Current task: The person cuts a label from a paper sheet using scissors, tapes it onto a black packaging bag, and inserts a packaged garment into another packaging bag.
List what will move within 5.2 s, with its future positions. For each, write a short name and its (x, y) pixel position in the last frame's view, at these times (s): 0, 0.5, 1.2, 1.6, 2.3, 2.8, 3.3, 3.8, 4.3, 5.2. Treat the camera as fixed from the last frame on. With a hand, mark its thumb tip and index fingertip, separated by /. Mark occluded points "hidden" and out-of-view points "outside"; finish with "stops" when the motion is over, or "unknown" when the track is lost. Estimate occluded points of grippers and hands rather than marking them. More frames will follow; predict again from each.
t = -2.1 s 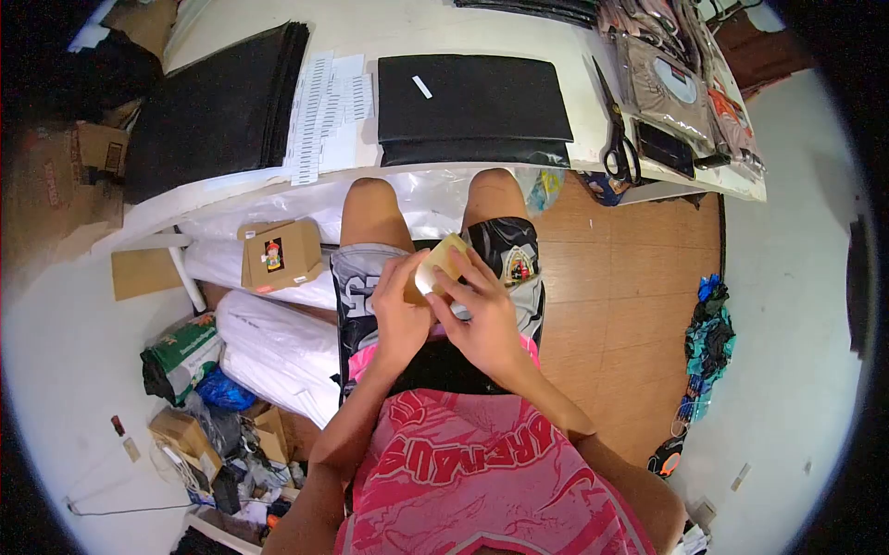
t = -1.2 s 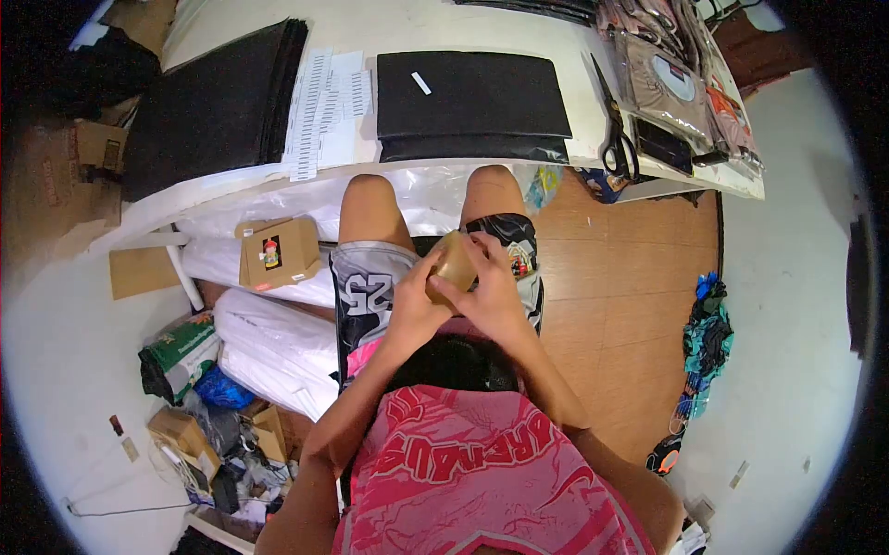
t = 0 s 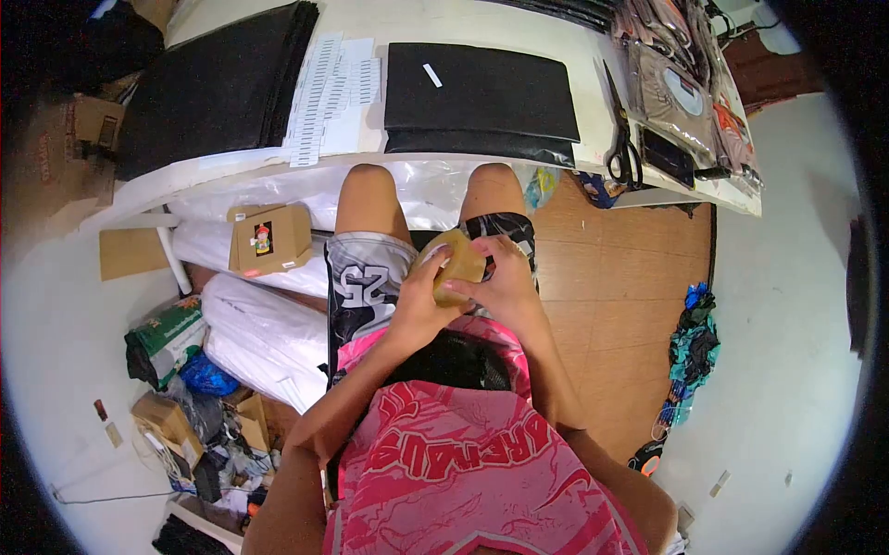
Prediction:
roll of clear packing tape: (453, 266) (451, 268) (453, 265) (452, 266) (451, 264) (451, 265) (444, 283) stops
left hand: (466, 302)/(448, 248) (461, 306)/(450, 253) (460, 299)/(450, 246) (456, 296)/(449, 246) (455, 300)/(450, 249) (456, 299)/(447, 250) (450, 327)/(437, 273) (444, 327)/(442, 296) (452, 327)/(441, 307) (454, 325)/(447, 303)
right hand: (450, 287)/(473, 247) (452, 287)/(474, 253) (455, 289)/(479, 258) (457, 288)/(484, 261) (464, 296)/(481, 273) (463, 294)/(481, 273) (455, 295)/(454, 241) (449, 318)/(451, 272) (454, 313)/(466, 268) (456, 310)/(465, 268)

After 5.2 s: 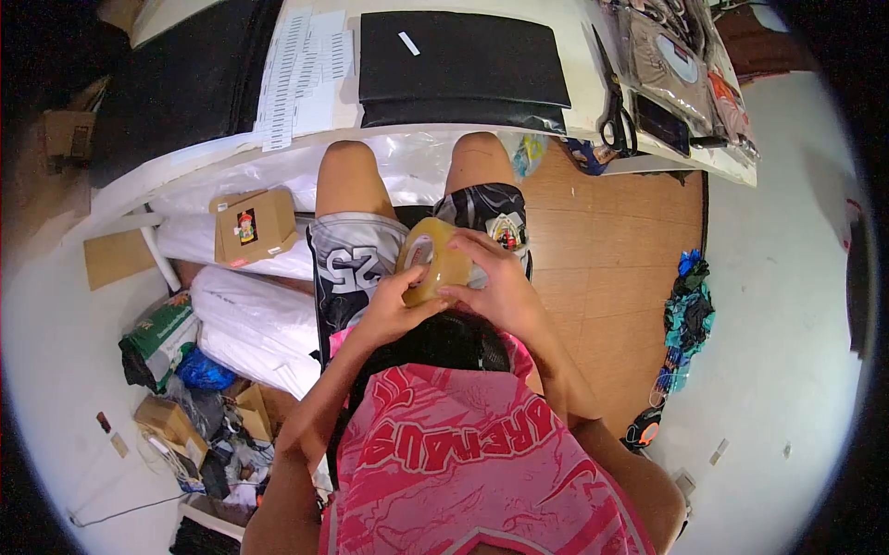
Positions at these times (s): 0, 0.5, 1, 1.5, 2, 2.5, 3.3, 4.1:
roll of clear packing tape: (433, 261) (437, 262) (437, 263) (437, 263) (436, 263) (443, 263) (465, 266) (456, 252)
left hand: (445, 304)/(437, 282) (448, 304)/(441, 277) (447, 307)/(439, 278) (445, 307)/(440, 275) (446, 306)/(440, 277) (450, 300)/(442, 273) (472, 309)/(464, 266) (462, 289)/(448, 263)
right hand: (446, 290)/(454, 244) (455, 286)/(455, 247) (457, 249)/(457, 238) (463, 257)/(464, 248) (459, 259)/(463, 246) (476, 256)/(476, 242) (502, 258)/(493, 235) (512, 235)/(499, 206)

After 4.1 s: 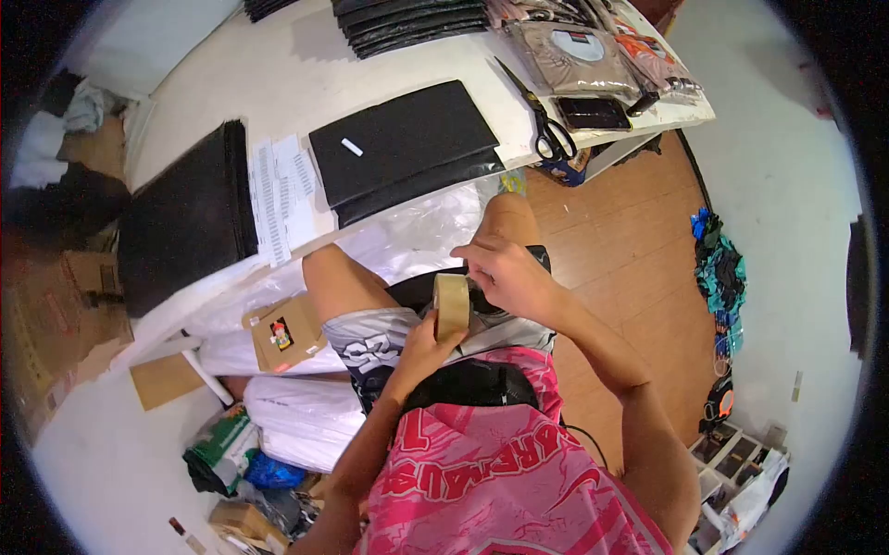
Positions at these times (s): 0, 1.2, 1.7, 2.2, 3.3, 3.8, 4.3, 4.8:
large black scissors: (542, 117) (542, 117) (541, 119) (611, 211) (497, 275) (503, 276) (518, 255) (556, 147)
piece of clear tape: hidden hidden hidden (419, 264) (423, 276) (416, 274) (363, 221) (357, 275)
left hand: (466, 335)/(450, 317) (428, 332)/(429, 322) (415, 294)/(414, 286) (420, 265)/(417, 259) (421, 277)/(418, 268) (419, 275)/(417, 268) (366, 241)/(368, 228) (356, 281)/(354, 269)
right hand: (479, 275)/(457, 256) (456, 307)/(454, 277) (553, 152)/(561, 144) (621, 233)/(616, 230) (535, 313)/(541, 269) (537, 309)/(540, 273) (543, 293)/(553, 266) (556, 185)/(574, 181)

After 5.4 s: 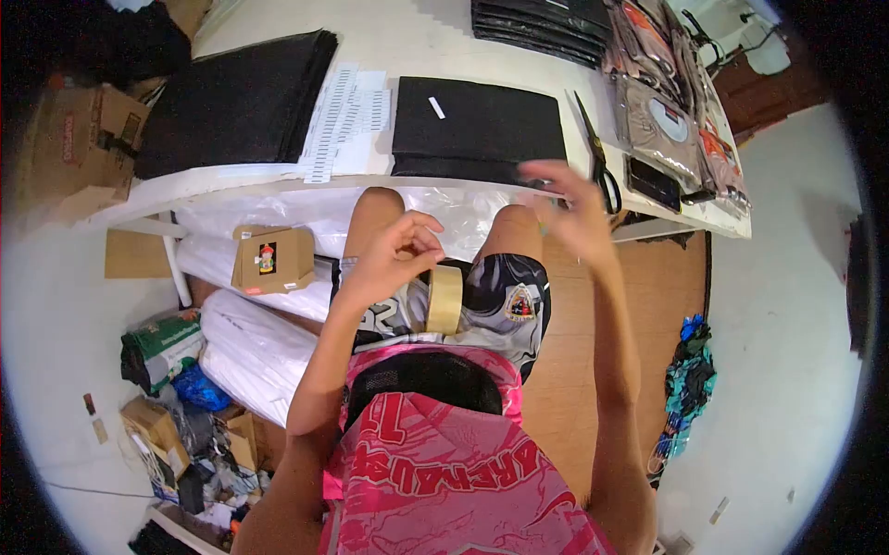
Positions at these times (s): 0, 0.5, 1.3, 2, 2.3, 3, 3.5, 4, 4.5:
small white paper label: (436, 107) (436, 107) (438, 114) (425, 110) (412, 108) (508, 208) (549, 243) (546, 257) (548, 258)
piece of clear tape: (442, 243) (452, 213) (506, 243) (503, 239) (498, 244) (533, 253) (568, 225) (563, 238) (561, 234)
left hand: (440, 256)/(440, 234) (443, 243)/(447, 202) (441, 123)/(433, 110) (420, 114)/(416, 115) (402, 106)/(400, 105) (485, 198)/(484, 192) (518, 229)/(518, 223) (520, 244)/(517, 238) (523, 244)/(519, 239)
right hand: (522, 200)/(528, 170) (467, 222)/(467, 213) (516, 247)/(519, 241) (516, 244)/(517, 239) (512, 253)/(515, 244) (544, 255)/(554, 245) (589, 225)/(579, 217) (582, 248)/(575, 232) (580, 264)/(574, 224)

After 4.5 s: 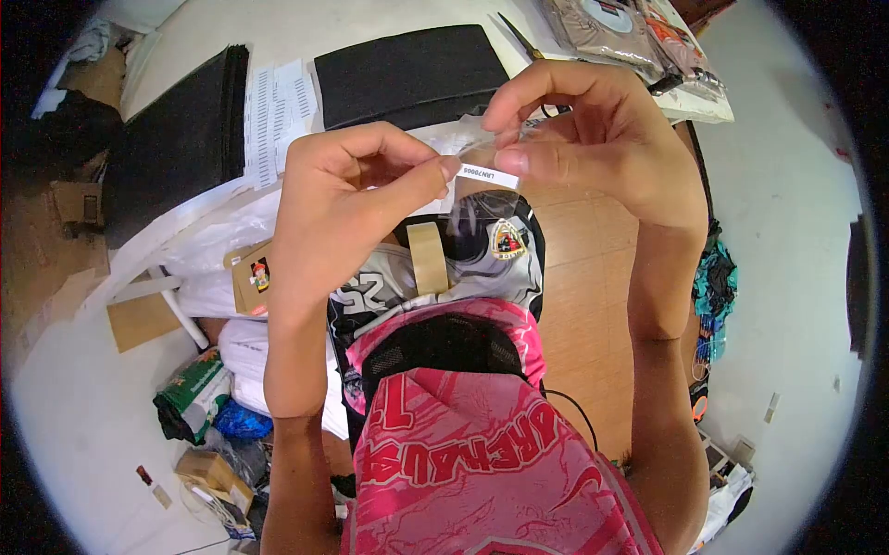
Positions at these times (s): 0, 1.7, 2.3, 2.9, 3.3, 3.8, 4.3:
small white paper label: (488, 176) (487, 165) (469, 153) (489, 161) stops
left hand: (447, 170)/(444, 165) (446, 160)/(443, 157) (430, 153)/(430, 147) (449, 159)/(446, 155) stops
right hand: (513, 168)/(495, 127) (511, 151)/(491, 119) (515, 145)/(494, 119) (509, 144)/(491, 119) (511, 151)/(489, 120) (513, 155)/(492, 115) (520, 161)/(490, 116)

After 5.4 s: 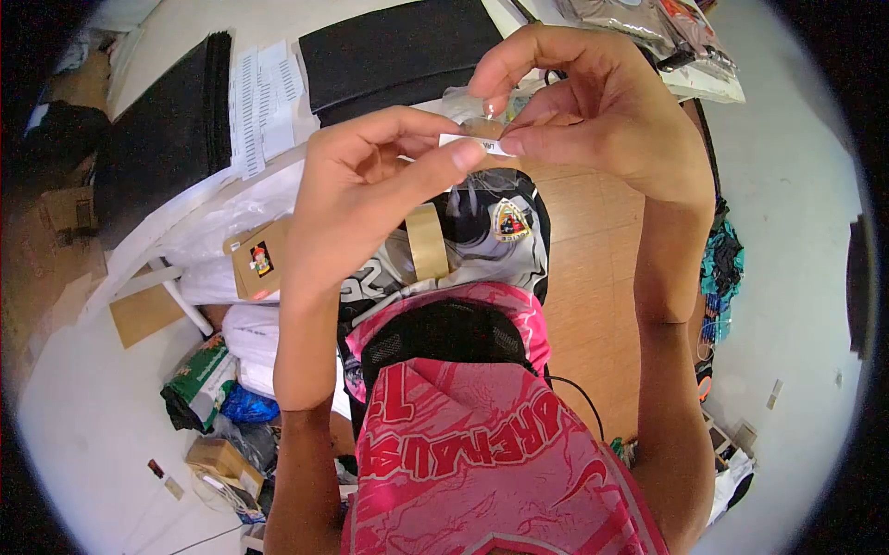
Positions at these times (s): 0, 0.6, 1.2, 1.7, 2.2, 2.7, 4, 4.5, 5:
small white paper label: (481, 146) (475, 122) (432, 129) (410, 87) (406, 76) (407, 76) (419, 76) (408, 82) (408, 82)
piece of clear tape: (481, 125) (473, 109) (437, 129) (418, 88) (409, 80) (411, 79) (425, 81) (411, 87) (411, 87)
left hand: (467, 152)/(470, 134) (411, 142)/(421, 135) (408, 145)/(402, 140) (397, 76)/(386, 79) (400, 60)/(387, 61) (403, 62)/(390, 60) (424, 60)/(425, 30) (433, 85)/(424, 35) (379, 110)/(344, 77)
right hand: (518, 146)/(480, 93) (501, 138)/(494, 87) (468, 131)/(461, 122) (436, 102)/(431, 103) (420, 96)/(415, 96) (421, 92)/(416, 97) (421, 98)/(418, 102) (440, 136)/(433, 141) (409, 47)/(412, 29)

